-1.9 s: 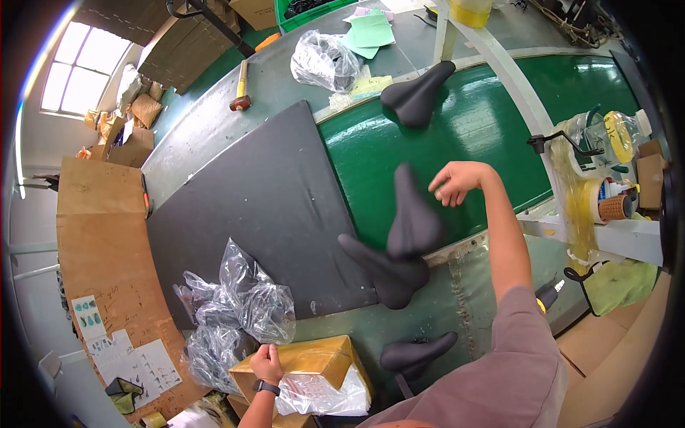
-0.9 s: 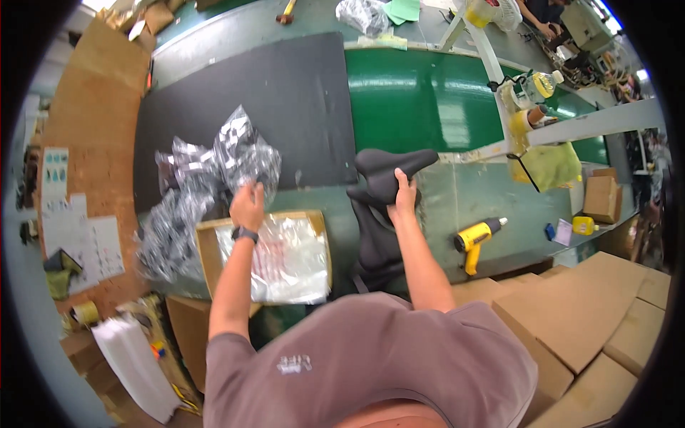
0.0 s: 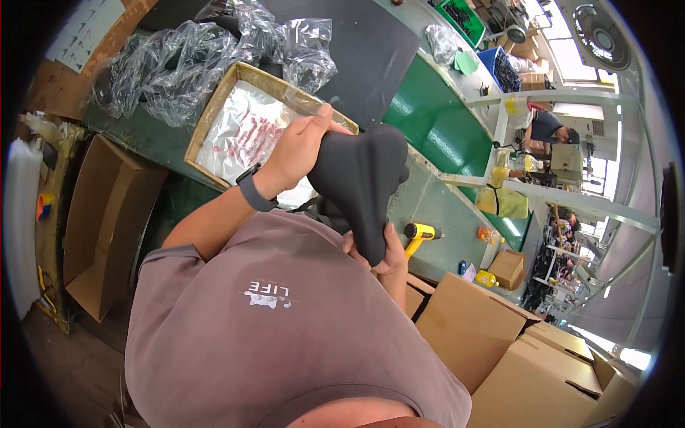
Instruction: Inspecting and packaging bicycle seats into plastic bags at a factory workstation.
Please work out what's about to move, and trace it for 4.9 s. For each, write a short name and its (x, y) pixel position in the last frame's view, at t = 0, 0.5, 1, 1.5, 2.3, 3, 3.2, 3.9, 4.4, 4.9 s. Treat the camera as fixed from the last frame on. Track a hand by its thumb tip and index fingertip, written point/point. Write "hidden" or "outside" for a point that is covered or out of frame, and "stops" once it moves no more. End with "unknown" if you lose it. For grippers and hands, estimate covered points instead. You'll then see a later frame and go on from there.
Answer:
black bicycle saddle: (362, 182) (341, 175) (357, 180) (348, 180) (369, 214) (339, 145) (406, 139) (286, 60) hidden hidden
black bicycle saddle: (335, 214) (335, 214) (335, 214) (335, 214) (335, 214) (335, 214) (335, 214) (335, 214) (345, 226) (374, 215)
clear plastic bag with red print: hidden hidden hidden hidden (270, 142) (289, 188) (321, 133) (275, 41) hidden hidden
left hand: (328, 110)/(351, 139) (306, 132)/(323, 122) (408, 195)/(410, 130) (336, 81)/(332, 79) (272, 186)/(271, 172) (313, 150)/(321, 152) (278, 81)/(290, 82) outside (328, 168)/(326, 163) (401, 195)/(389, 175)
right hand: (396, 225)/(347, 222) (386, 238)/(336, 216) (379, 227)/(326, 219) (379, 220)/(326, 241) (352, 238)/(354, 237) (339, 188)/(332, 169) (387, 178)/(375, 163) (380, 212)/(385, 201) (352, 256)/(368, 239) (359, 261)/(391, 243)

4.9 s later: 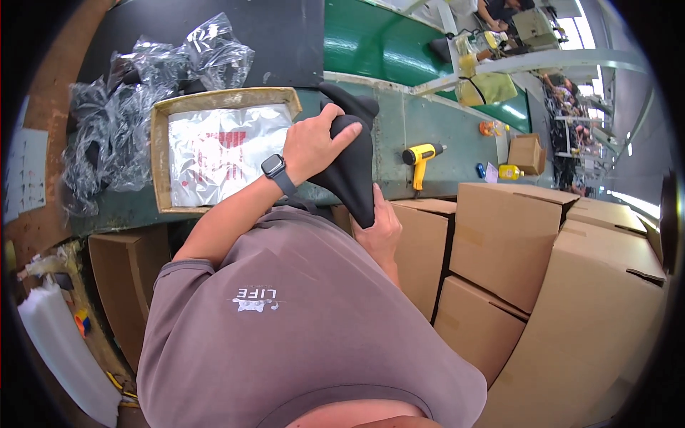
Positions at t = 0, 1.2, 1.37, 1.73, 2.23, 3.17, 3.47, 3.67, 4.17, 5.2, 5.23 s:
black bicycle saddle: (347, 163) (327, 175) (340, 176) (370, 175) (384, 156) (337, 185) hidden hidden hidden (375, 154) (374, 153)
orange lighter: hidden hidden hidden hidden hidden (70, 305) (70, 305) (69, 302) (117, 281) (389, 182) (389, 182)
left hand: (357, 130)/(338, 116) (299, 161)/(284, 136) (301, 147)/(297, 131) (327, 151)/(320, 136) (303, 210)/(295, 218) (127, 226)/(125, 220) (74, 282)/(75, 283) (72, 294)/(73, 299) (78, 277)/(85, 278) (290, 223)/(285, 207) (293, 226)/(288, 211)
right hand: (356, 215)/(377, 183) (339, 225)/(364, 190) (340, 226)/(363, 191) (355, 222)/(372, 190) (360, 180)/(382, 174) (249, 171)/(254, 154) (186, 208)/(187, 189) (190, 209)/(189, 190) (201, 205)/(204, 184) (373, 175)/(385, 177) (371, 173)/(386, 176)

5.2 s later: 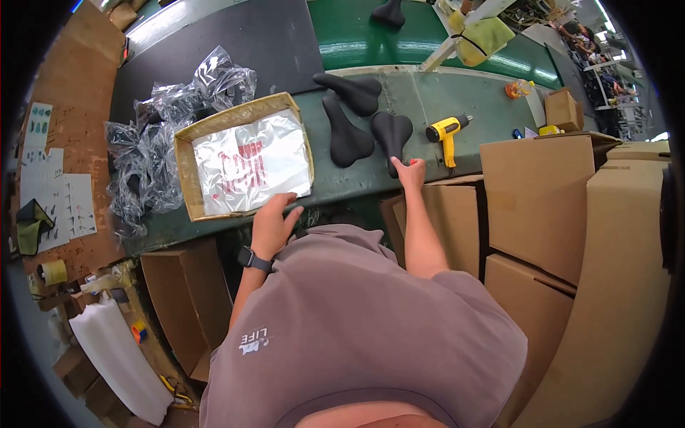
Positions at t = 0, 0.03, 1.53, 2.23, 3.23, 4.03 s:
black bicycle saddle: (392, 136) (392, 136) (287, 84) (328, 73) (330, 95) (312, 88)
orange lighter: (413, 163) (413, 162) (422, 114) (479, 123) (476, 123) (443, 86)
left hand: (302, 210)/(295, 196) (305, 213)/(300, 200) (260, 207)/(292, 179) (261, 200)/(300, 170) (231, 193)/(302, 162) (227, 188)/(299, 159)
right hand: (397, 159)/(411, 159) (397, 158)/(414, 159) (388, 109)/(418, 77) (451, 120)/(485, 101) (379, 84)/(444, 89) (363, 73)/(427, 65)

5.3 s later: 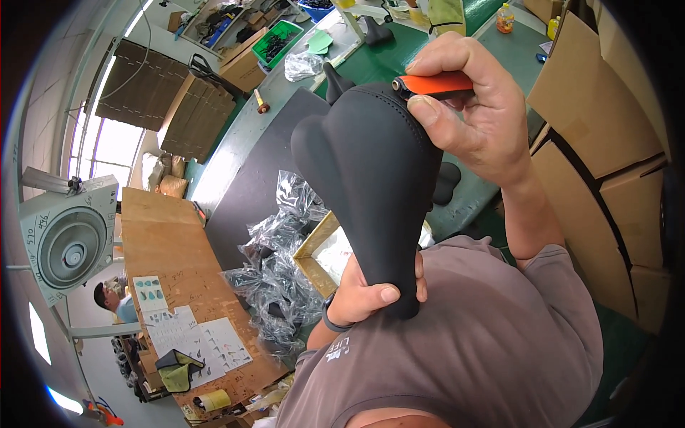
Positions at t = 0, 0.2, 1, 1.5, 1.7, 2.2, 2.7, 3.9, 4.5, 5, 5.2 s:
black bicycle saddle: (372, 177) (374, 177) (378, 177) (369, 170) (346, 168) (410, 140) (462, 206) (321, 228) (357, 163) (327, 179) (263, 224)
orange lighter: (433, 85) (432, 82) (430, 77) (451, 64) (473, 141) (461, 145) (450, 149) stops
clear plastic bag with red print: hidden hidden hidden hidden hidden hidden (371, 248) (342, 258) (329, 233) (320, 173) (251, 225)
left hand: (393, 292)/(412, 243) (394, 292)/(413, 245) (396, 292)/(415, 245) (391, 279)/(410, 237) (390, 241)/(393, 210) (409, 223)/(392, 194) (406, 220)/(401, 225) (340, 261)/(344, 255) (303, 268)/(304, 262) (266, 220)/(267, 215) (205, 253)/(205, 250)
right hand: (411, 104)/(417, 75) (420, 106)/(415, 73) (424, 96)/(420, 74) (454, 67)/(447, 55) (466, 138)/(469, 134) (417, 203)/(419, 155) (476, 223)/(478, 218) (345, 238)/(343, 233) (382, 192)/(375, 186) (354, 197)/(351, 188) (374, 188)/(368, 194)

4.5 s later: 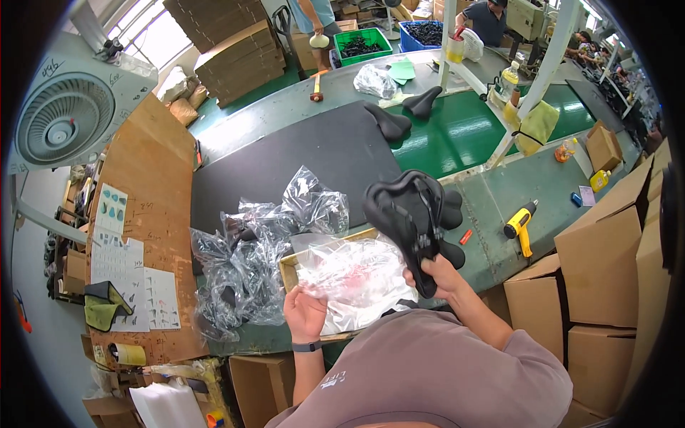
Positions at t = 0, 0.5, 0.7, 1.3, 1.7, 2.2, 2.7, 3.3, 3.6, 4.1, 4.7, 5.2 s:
black bicycle saddle: (451, 207) (451, 207) (451, 207) (451, 207) (451, 207) (451, 207) (451, 207) (451, 207) (451, 207) (451, 207) (412, 190) (446, 221)
black bicycle saddle: (453, 254) (453, 254) (453, 254) (442, 259) (447, 231) (416, 249) (452, 264) (455, 268) (406, 276) (340, 226) hidden hidden
black bicycle saddle: (410, 219) (363, 211) (275, 217) hidden hidden hidden hidden hidden hidden hidden hidden hidden
clear plastic bag with red print: (348, 267) (359, 201) (263, 211) hidden hidden hidden hidden hidden hidden hidden hidden hidden
clear plastic bag with red print: hidden hidden hidden (350, 283) (350, 283) (350, 283) (351, 289) (372, 295) (389, 320) (325, 218) hidden hidden
left hand: (300, 284)/(304, 280) (286, 218)/(289, 213) (204, 216)/(204, 212) (370, 297)/(366, 285) (378, 286)/(366, 269) (464, 323)/(480, 301) (382, 293)/(370, 287) (369, 282)/(376, 280) (356, 277)/(369, 271) (262, 238)/(262, 226) (329, 253)/(323, 242) (480, 299)/(492, 270)
right hand: (420, 258)/(413, 247) (378, 241)/(377, 230) (401, 243)/(390, 244) (419, 237)/(431, 228) (480, 270)/(493, 243) (451, 293)/(430, 317) (489, 301)/(436, 319) (457, 317)/(458, 292) (425, 322)/(418, 298) (416, 228)/(415, 217) (428, 185)/(439, 170) (476, 257)/(443, 282)

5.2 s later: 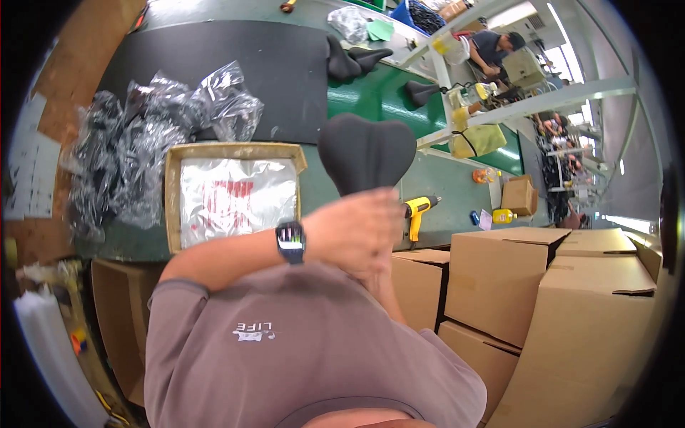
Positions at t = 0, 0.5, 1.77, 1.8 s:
black bicycle saddle: (366, 166) (355, 223) (296, 190) (296, 180)
clear plastic bag with red print: (236, 200) (235, 204) (264, 187) (276, 177)
left hand: (382, 257)/(403, 232) (275, 200)/(266, 199) (216, 228)/(225, 230) (216, 227)/(226, 230)
right hand: (384, 214)/(344, 227) (386, 263)/(332, 282) (301, 209)/(295, 206) (306, 202)/(299, 201)

